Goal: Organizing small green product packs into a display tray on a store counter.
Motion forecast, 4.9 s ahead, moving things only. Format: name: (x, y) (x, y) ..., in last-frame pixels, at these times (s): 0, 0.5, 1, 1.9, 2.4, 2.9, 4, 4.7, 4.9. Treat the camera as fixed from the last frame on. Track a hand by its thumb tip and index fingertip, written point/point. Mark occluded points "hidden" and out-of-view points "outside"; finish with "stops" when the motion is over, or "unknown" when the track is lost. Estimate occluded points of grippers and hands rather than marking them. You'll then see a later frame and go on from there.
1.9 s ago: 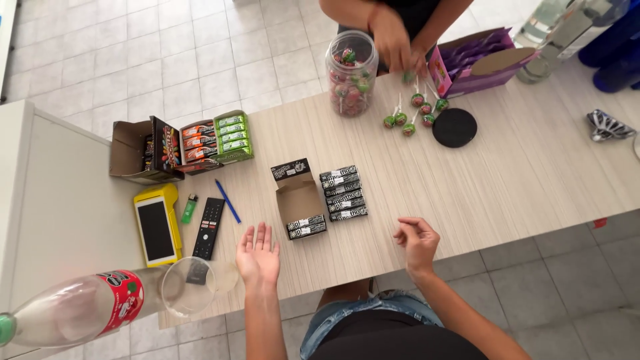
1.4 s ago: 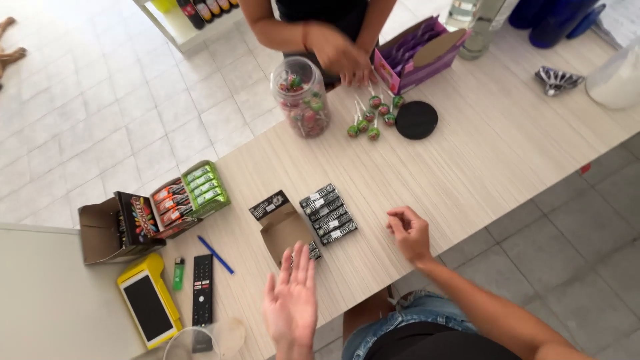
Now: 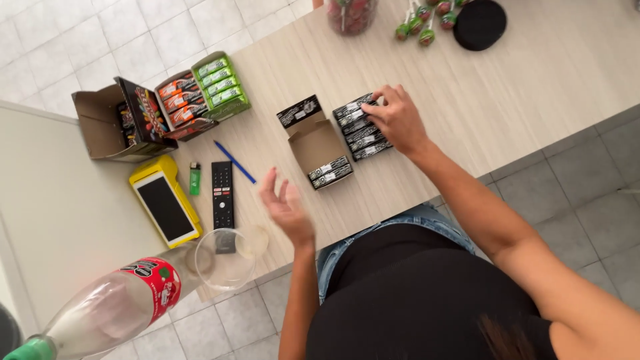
black Menthoplus candy pack: (357, 114) (317, 156) (326, 162) stops
black Menthoplus candy pack: (364, 133) (364, 133) (364, 133) (320, 151) (317, 155) (323, 152) stops
left hand: (292, 185)/(273, 173) (331, 184)/(319, 179) (326, 184)/(322, 182) (324, 185)/(321, 163) (329, 184)/(323, 163) (331, 183)/(313, 162) (338, 185)/(322, 163) (312, 192)/(279, 175) (300, 192)/(266, 179)
right hand: (369, 115)/(362, 106) (327, 152)/(325, 149) (349, 118)/(346, 115) (335, 141)/(332, 143) (337, 154)/(323, 141) (377, 148)/(376, 158) (447, 252)/(456, 239) (454, 151)/(493, 123) (471, 177)/(500, 153)

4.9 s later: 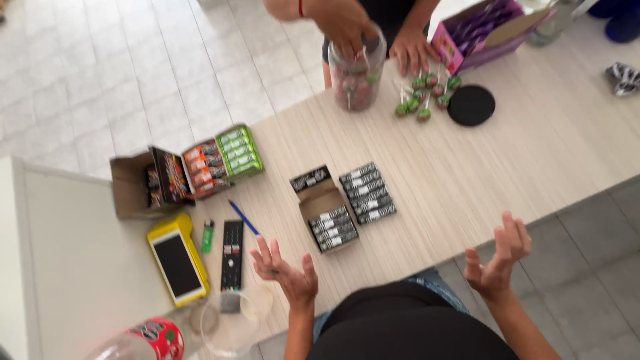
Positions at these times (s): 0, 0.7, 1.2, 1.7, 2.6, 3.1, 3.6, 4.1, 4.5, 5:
black Menthoplus candy pack: (376, 213) (376, 213) (376, 213) (372, 228) (319, 213) stops
black Menthoplus candy pack: (372, 205) (372, 205) (372, 205) (372, 205) (366, 208) (367, 209) (315, 203) stops
black Menthoplus candy pack: (368, 197) (368, 197) (368, 197) (368, 197) (368, 197) (368, 197) (368, 197) (368, 197) (372, 214) (327, 237)
left hand: (305, 255)/(274, 242) (273, 258)/(285, 248) (272, 282)/(288, 268) (282, 286)/(305, 248) (348, 250)/(319, 211) (349, 246)/(321, 212) (348, 246)/(322, 213) (351, 249)/(312, 211) (307, 251)/(276, 236) (331, 258)/(294, 232)
right hand: (470, 250)/(495, 230) (416, 206)/(425, 192) (402, 212)/(414, 194) (384, 230)/(382, 227) (384, 203)/(375, 201) (381, 214)/(381, 211) (329, 205)/(324, 203) (383, 209)/(374, 195) (380, 223)/(382, 211) (339, 233)/(335, 231)

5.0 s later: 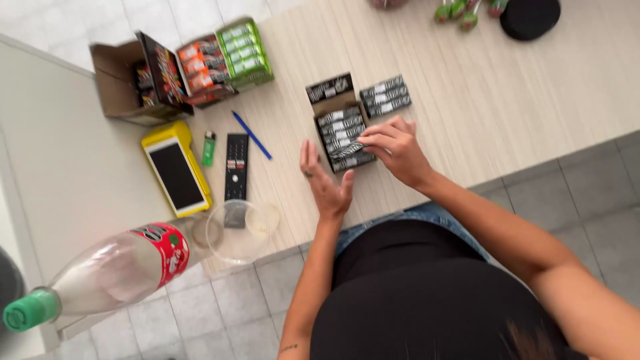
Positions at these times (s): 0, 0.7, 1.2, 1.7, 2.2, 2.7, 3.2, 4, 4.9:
black Menthoplus candy pack: (388, 106) (392, 118) (349, 148) stops
black Menthoplus candy pack: (385, 97) (385, 97) (385, 97) (386, 99) (346, 135) stops
black Menthoplus candy pack: (382, 87) (382, 87) (382, 87) (382, 87) (382, 87) (381, 89) (348, 122) (345, 127) (345, 127)
left hand: (352, 171)/(312, 142) (359, 167)/(356, 159) (363, 167)/(316, 144) (363, 167)/(346, 154) (363, 164)/(346, 153) (364, 165)/(352, 146) (367, 170)/(320, 142) (361, 174)/(318, 142) (320, 172)/(302, 154)
right hand: (363, 146)/(359, 142) (403, 118)/(399, 114) (360, 144)/(359, 142) (401, 97)/(396, 89) (362, 131)/(358, 131) (393, 92)/(389, 77) (364, 121)/(356, 115) (382, 123)/(384, 95) (631, 344)/(609, 345)

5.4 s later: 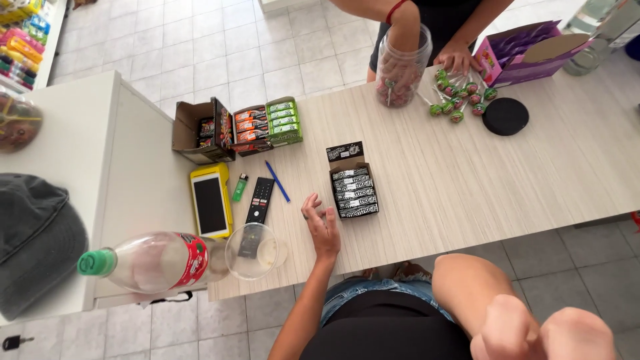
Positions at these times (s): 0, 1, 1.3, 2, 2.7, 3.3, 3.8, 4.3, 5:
left hand: (328, 208)/(317, 195) (334, 206)/(325, 194) (336, 202)/(330, 193) (322, 209)/(322, 203) (317, 207)/(322, 199) (299, 204)/(312, 195) (333, 203)/(338, 193) (328, 176)/(352, 177) (299, 206)/(318, 199)

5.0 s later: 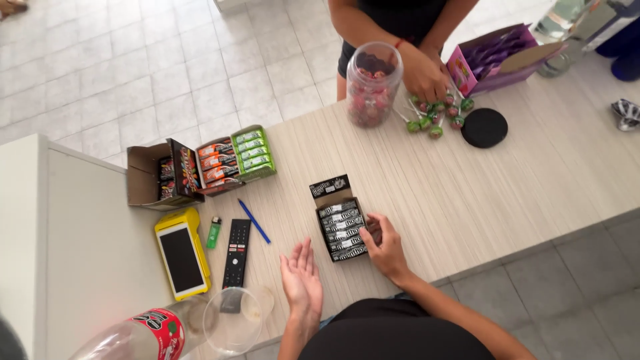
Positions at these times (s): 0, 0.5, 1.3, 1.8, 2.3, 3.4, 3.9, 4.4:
black cardboard display box: (341, 223) (341, 223) (341, 223) (324, 221) (317, 226) (340, 224) (339, 203) (314, 158)
left hand: (282, 254)/(301, 239) (293, 247)/(303, 232) (329, 245)/(303, 224) (306, 239)/(292, 222) (310, 247)/(283, 228) (347, 258)/(316, 226) (330, 229)/(324, 226) (305, 191)/(300, 181)
right hand: (362, 228)/(365, 215) (361, 225)/(364, 213) (364, 223)/(367, 210) (323, 258)/(341, 192) (329, 260)/(329, 196) (372, 256)/(384, 225) (353, 231)/(354, 210) (331, 176)/(329, 171)

